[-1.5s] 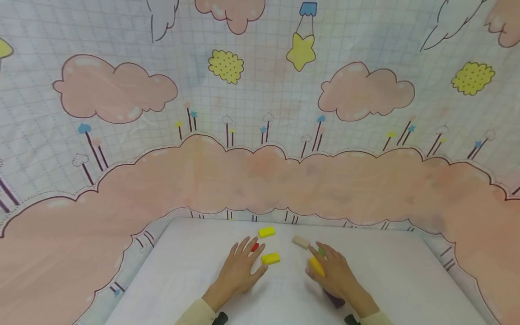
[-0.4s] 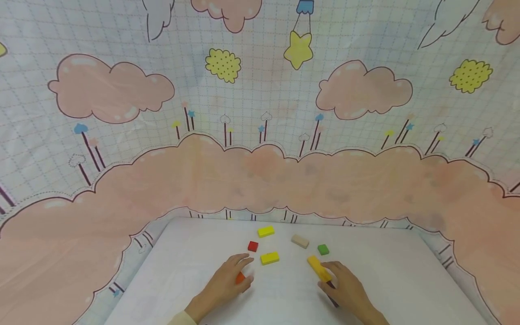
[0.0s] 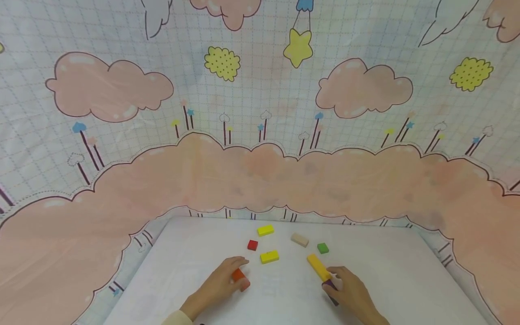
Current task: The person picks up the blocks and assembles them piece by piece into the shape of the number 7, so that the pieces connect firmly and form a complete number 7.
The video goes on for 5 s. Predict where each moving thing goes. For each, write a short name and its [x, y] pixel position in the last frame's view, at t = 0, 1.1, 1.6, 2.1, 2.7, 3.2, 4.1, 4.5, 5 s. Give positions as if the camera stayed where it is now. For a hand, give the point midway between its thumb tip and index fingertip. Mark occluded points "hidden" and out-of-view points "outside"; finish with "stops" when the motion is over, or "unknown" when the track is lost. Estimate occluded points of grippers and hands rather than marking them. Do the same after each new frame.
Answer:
orange block: [241, 280] [241, 281] [242, 282] [244, 279] [250, 280] [257, 281] [266, 284] [268, 285] [271, 285]
purple block: [331, 292] [332, 290] [334, 290] [337, 285] [334, 278] [326, 276] [310, 273] [305, 273] [299, 273]
left hand: [244, 272] [237, 281] [239, 283] [241, 281] [248, 282] [254, 284] [263, 287] [264, 288] [268, 289]
right hand: [319, 279] [325, 291] [327, 293] [330, 289] [328, 281] [320, 277] [303, 274] [297, 274] [292, 274]

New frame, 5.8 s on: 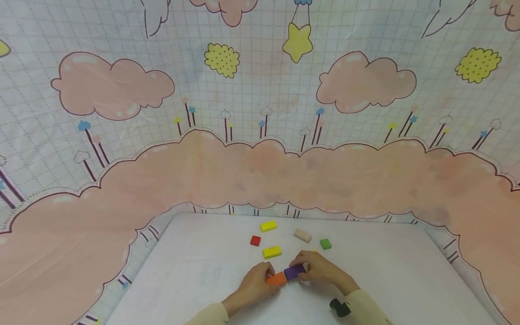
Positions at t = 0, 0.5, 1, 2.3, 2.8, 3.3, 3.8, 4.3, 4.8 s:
orange block: [276, 280] [277, 281] [279, 281] [277, 282] [280, 284] [283, 285] [286, 288] [291, 291] [293, 291]
left hand: [272, 283] [273, 284] [273, 284] [268, 285] [273, 287] [275, 288] [280, 291] [285, 295] [287, 291]

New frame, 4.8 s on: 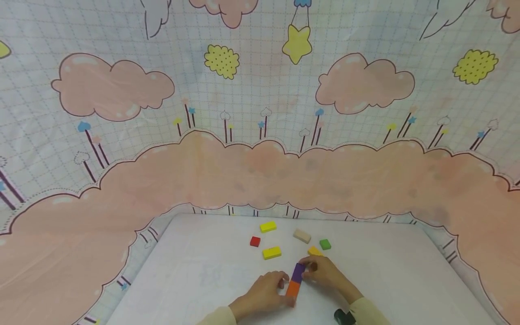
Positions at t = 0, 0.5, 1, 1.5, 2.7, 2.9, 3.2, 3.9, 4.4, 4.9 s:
right hand: [295, 270] [295, 271] [295, 272] [298, 263] [308, 235] [306, 235] [302, 234] [298, 230] [297, 230] [297, 234]

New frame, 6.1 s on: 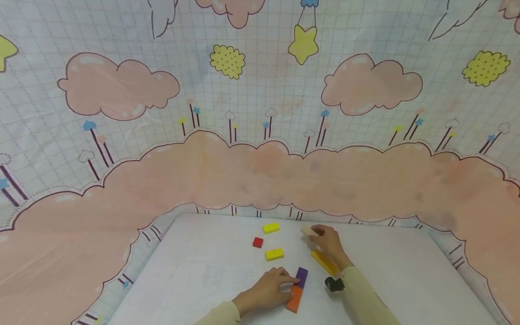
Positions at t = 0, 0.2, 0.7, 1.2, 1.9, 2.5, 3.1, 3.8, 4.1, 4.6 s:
plain wooden block: [310, 233] [310, 234] [312, 239] [312, 244] [311, 251] [309, 256] [309, 259] stops
long golden-yellow block: [325, 263] [325, 263] [325, 263] [325, 263] [325, 263] [325, 263] [325, 258] [325, 254] [328, 252] [328, 251]
right hand: [305, 233] [305, 234] [308, 240] [309, 245] [307, 252] [305, 256] [306, 258] stops

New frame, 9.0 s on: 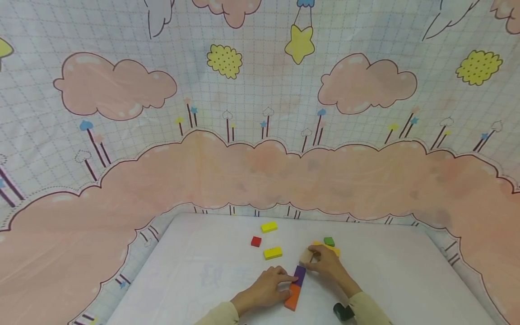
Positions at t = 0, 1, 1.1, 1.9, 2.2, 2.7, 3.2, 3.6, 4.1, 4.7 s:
orange block: [292, 297] [292, 297] [292, 297] [292, 297] [293, 298] [293, 300] [292, 305] stops
right hand: [302, 257] [298, 259] [298, 259] [298, 259] [299, 259] [299, 261] [298, 265] stops

